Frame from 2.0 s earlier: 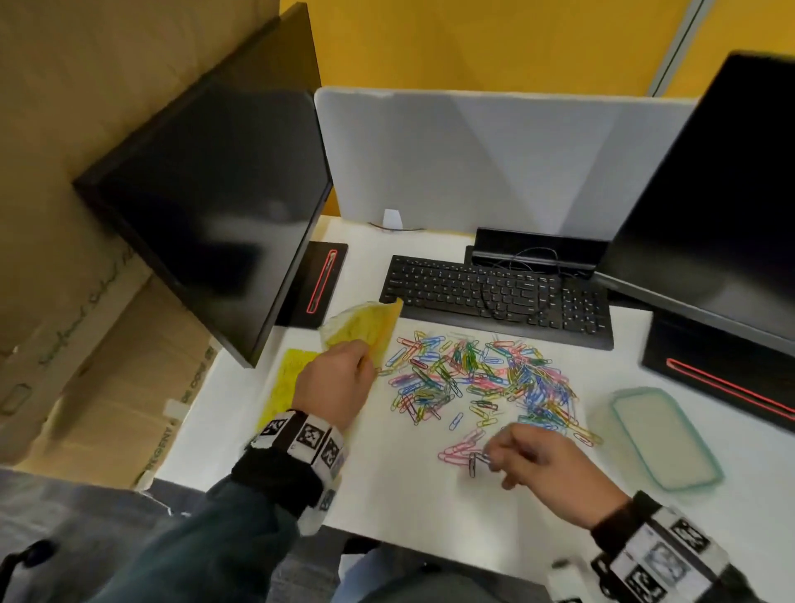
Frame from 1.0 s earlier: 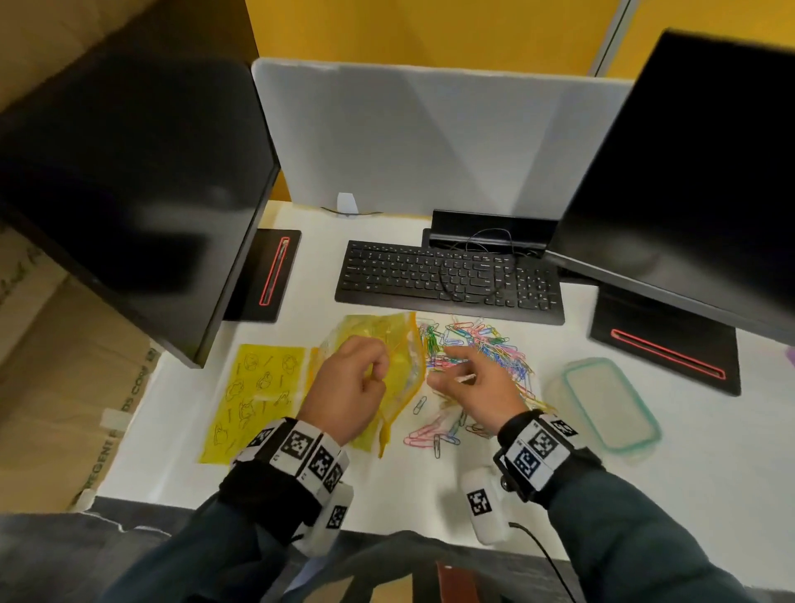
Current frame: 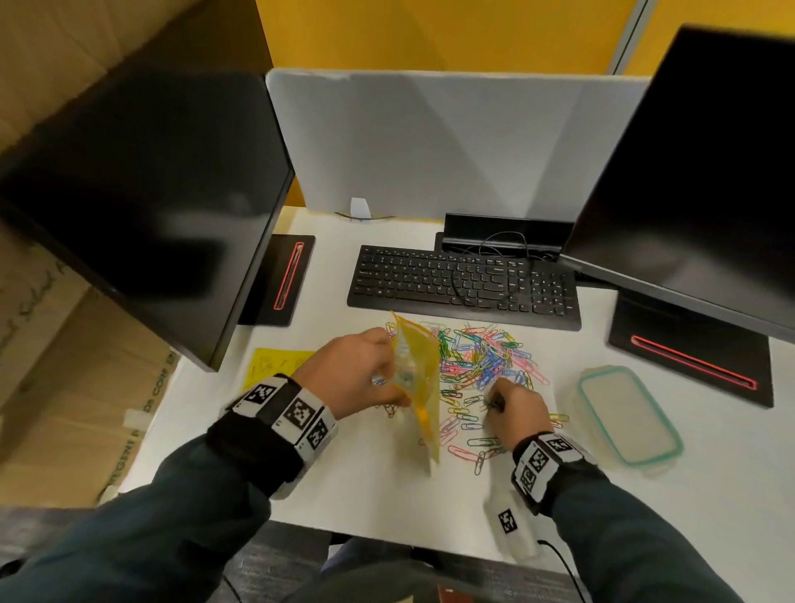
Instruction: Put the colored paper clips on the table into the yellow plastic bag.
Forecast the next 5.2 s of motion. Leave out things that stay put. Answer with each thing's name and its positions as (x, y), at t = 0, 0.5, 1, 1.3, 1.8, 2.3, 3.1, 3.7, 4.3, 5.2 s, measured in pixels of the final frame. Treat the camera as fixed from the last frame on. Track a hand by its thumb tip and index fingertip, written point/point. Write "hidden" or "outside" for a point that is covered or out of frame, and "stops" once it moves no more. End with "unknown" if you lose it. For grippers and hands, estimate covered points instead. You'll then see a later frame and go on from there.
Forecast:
yellow plastic zip bag: (417, 379) (415, 421) (422, 391) (381, 398) (388, 415) (415, 431) (408, 414) (416, 422) stops
bunch of colored paper clips: (482, 370) (459, 348) (470, 367) (470, 367) (451, 357) (449, 351) (443, 360) (446, 358) (445, 364) (437, 351)
left hand: (410, 400)/(388, 377) (425, 407)/(410, 388) (416, 393)/(397, 387) (371, 405)/(350, 397) (374, 423)/(364, 420) (416, 422)/(393, 413) (402, 420)/(385, 418) (410, 422)/(396, 417) (401, 428)/(387, 429) (406, 422)/(393, 417)
right hand: (501, 413)/(490, 404) (449, 354)/(453, 340) (492, 351)/(479, 332) (470, 473)/(515, 411) (465, 401)/(452, 399) (419, 388)/(416, 363) (493, 384)/(485, 380) (472, 382)/(476, 354) (457, 410)/(484, 356) (449, 366)/(451, 354)

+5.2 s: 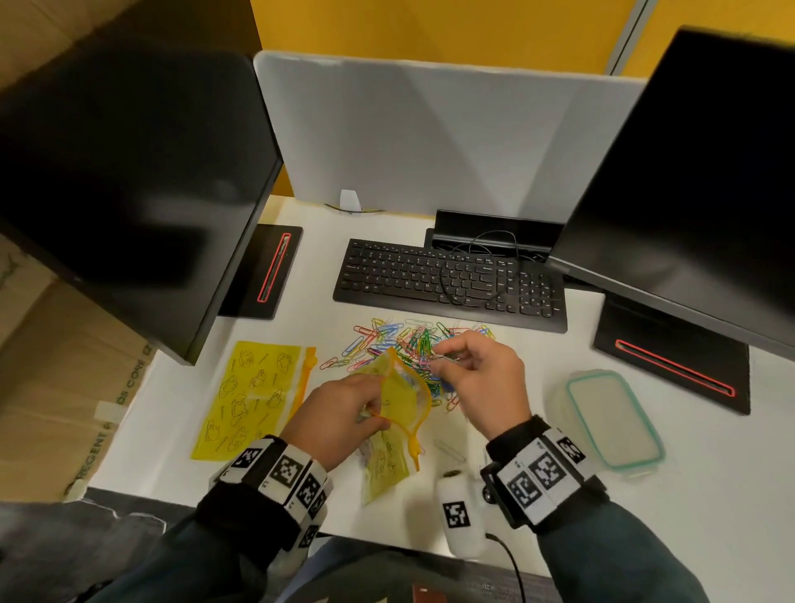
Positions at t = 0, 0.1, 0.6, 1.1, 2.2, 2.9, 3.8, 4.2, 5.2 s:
yellow plastic zip bag: (394, 420) (396, 421) (388, 421) (379, 421) (374, 424) (378, 428) (389, 425) (385, 421) (380, 426)
bunch of colored paper clips: (420, 352) (415, 346) (422, 355) (421, 354) (440, 413) (423, 403) (427, 416) (426, 402) (426, 402)
left hand: (387, 422)/(373, 417) (387, 421)/(373, 418) (377, 418)/(360, 421) (368, 425)/(351, 428) (360, 435)/(344, 437) (363, 433)/(347, 434) (377, 426)/(360, 427) (370, 428)/(352, 430) (368, 429)/(359, 429)
right hand: (432, 367)/(434, 356) (414, 384)/(414, 375) (460, 382)/(465, 371) (468, 363)/(460, 349) (494, 445)/(493, 403) (457, 396)/(448, 387) (433, 390)/(421, 366) (460, 397)/(444, 373) (474, 398)/(466, 394)

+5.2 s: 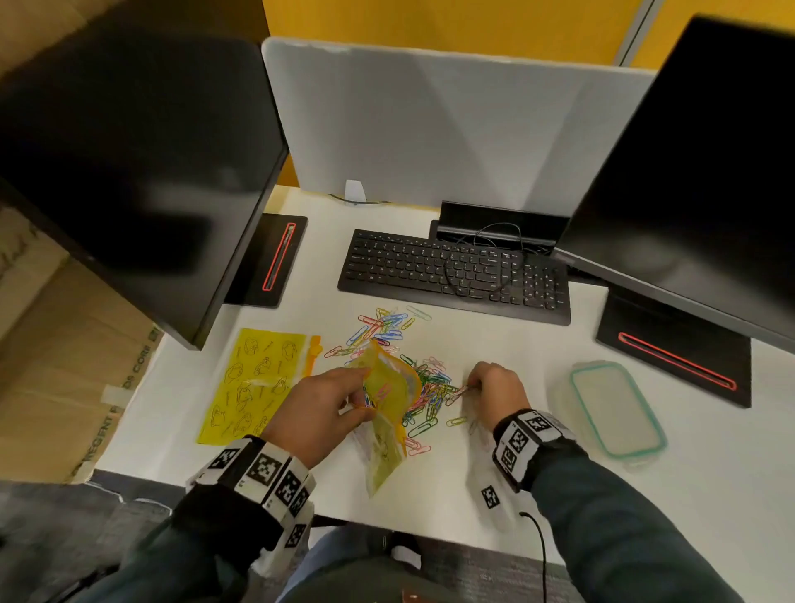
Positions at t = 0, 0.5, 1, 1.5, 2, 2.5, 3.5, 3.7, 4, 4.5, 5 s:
yellow plastic zip bag: (386, 410) (385, 420) (378, 411) (379, 406) (385, 399) (385, 413) (358, 408) (368, 404) (372, 405) (370, 406) (363, 409)
bunch of colored paper clips: (430, 390) (399, 373) (425, 392) (424, 371) (438, 374) (374, 372) (417, 379) (420, 376) (427, 378) (420, 379) (411, 375)
left hand: (374, 413)/(366, 412) (379, 413)/(363, 412) (363, 407)/(347, 407) (362, 404)/(345, 407) (374, 400)/(356, 400) (372, 397)/(360, 400) (349, 415)/(342, 417) (357, 412)/(350, 414) (358, 413)/(356, 411) (356, 413)/(349, 413) (350, 421)/(339, 421)
right hand: (478, 387)/(469, 383) (398, 373)/(397, 361) (447, 408)/(473, 381) (445, 381)/(438, 371) (455, 349)/(452, 343) (370, 350)/(370, 339) (440, 399)/(435, 371) (453, 388)/(446, 383) (461, 372)/(454, 370) (440, 382)/(437, 349) (427, 398)/(417, 352)

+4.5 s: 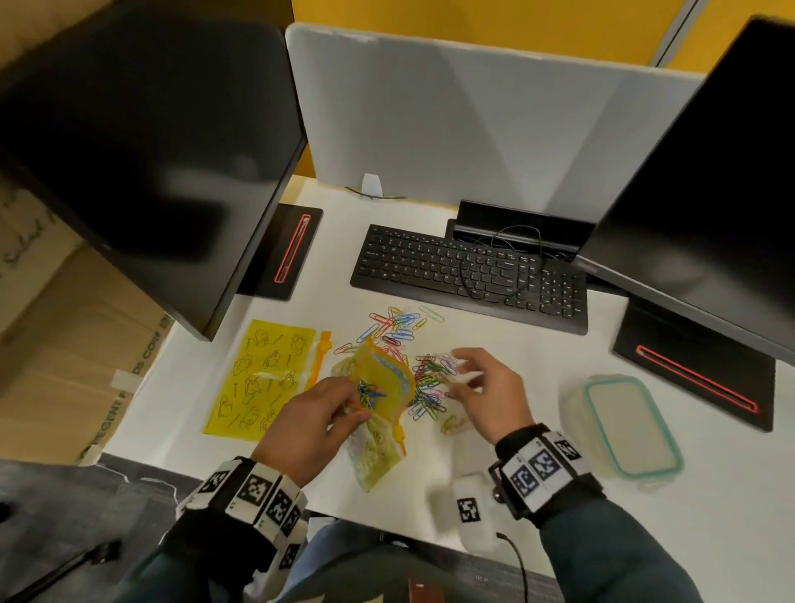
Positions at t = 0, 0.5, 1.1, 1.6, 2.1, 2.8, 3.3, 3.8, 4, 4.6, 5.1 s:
yellow plastic zip bag: (380, 410) (374, 413) (379, 415) (382, 427) (368, 410) (349, 416) (362, 412) (364, 413) (364, 417) (363, 421) (370, 424)
bunch of colored paper clips: (431, 383) (421, 378) (438, 391) (389, 392) (410, 385) (391, 360) (407, 372) (407, 372) (407, 372) (407, 372) (415, 377)
left hand: (367, 416)/(358, 416) (360, 425)/(348, 423) (369, 423)/(356, 422) (379, 424)/(368, 420) (356, 422)/(346, 420) (333, 431)/(325, 430) (351, 428)/(338, 428) (348, 428)/(339, 430) (348, 431)/(339, 430) (346, 432)/(339, 433) (357, 435)/(349, 435)
right hand: (451, 388)/(450, 354) (437, 401)/(429, 354) (463, 391)/(462, 382) (417, 377)/(402, 371) (433, 475)/(465, 399) (416, 354)/(385, 310) (477, 388)/(462, 351) (500, 433)/(494, 413) (508, 481)/(519, 477) (510, 439)/(498, 426) (449, 414)/(432, 367)

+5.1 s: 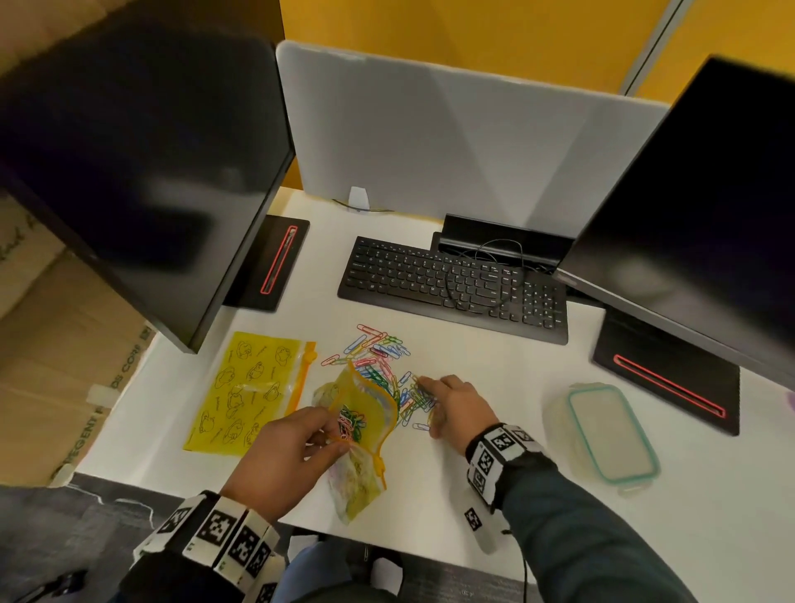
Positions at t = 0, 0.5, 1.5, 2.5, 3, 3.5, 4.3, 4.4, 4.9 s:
bunch of colored paper clips: (404, 388) (402, 382) (399, 387) (416, 376) (384, 367) (382, 360) (401, 378) (406, 382) (382, 362)
left hand: (347, 447)/(339, 447) (351, 445)/(341, 447) (354, 444)/(341, 445) (362, 440)/(352, 440) (353, 444)/(341, 444) (349, 447)/(337, 438) (354, 440)/(345, 439) (356, 439)/(344, 442) (348, 440)/(335, 441)
right hand: (437, 424)/(419, 377) (441, 404)/(430, 399) (432, 419)/(435, 391) (424, 388)/(428, 377) (438, 430)/(449, 405) (397, 390)/(410, 343) (432, 391)/(426, 383) (423, 385)/(418, 375) (435, 444)/(444, 406)

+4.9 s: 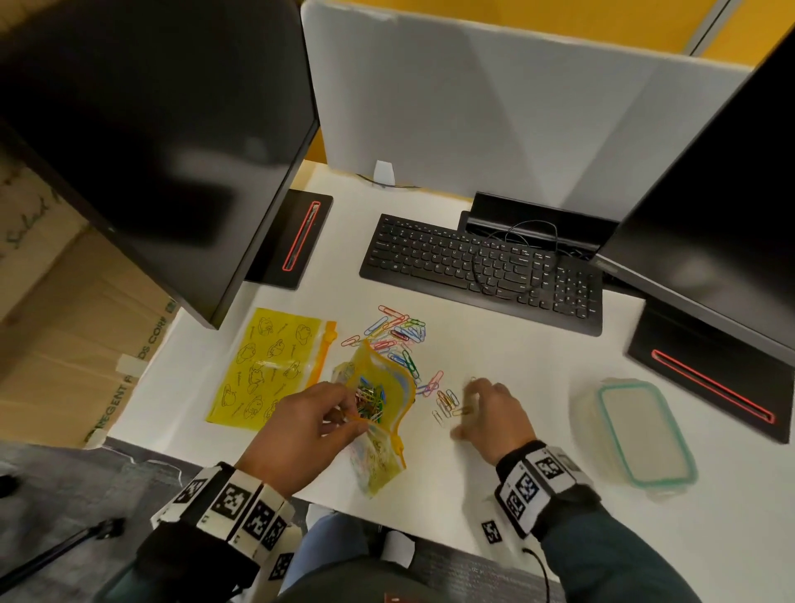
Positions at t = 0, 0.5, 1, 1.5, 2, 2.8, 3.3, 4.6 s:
yellow plastic zip bag: (379, 413) (357, 414) (358, 406) (370, 414) (378, 412) (368, 413) (327, 420) (378, 408)
bunch of colored paper clips: (404, 348) (374, 346) (408, 368) (405, 365) (412, 368) (406, 372) (381, 386) (443, 409)
left hand: (365, 426)/(353, 426) (341, 439)/(336, 428) (345, 430)/(336, 424) (356, 429)/(348, 426) (372, 421)/(362, 421) (351, 428)/(344, 419) (308, 446)/(302, 443) (363, 417)/(358, 416)
right hand: (454, 432)/(465, 394) (377, 343)/(374, 309) (447, 379)/(445, 340) (433, 386)/(423, 377) (426, 377)/(420, 373) (433, 389)/(431, 390) (350, 384)/(338, 352) (475, 400)/(468, 398)

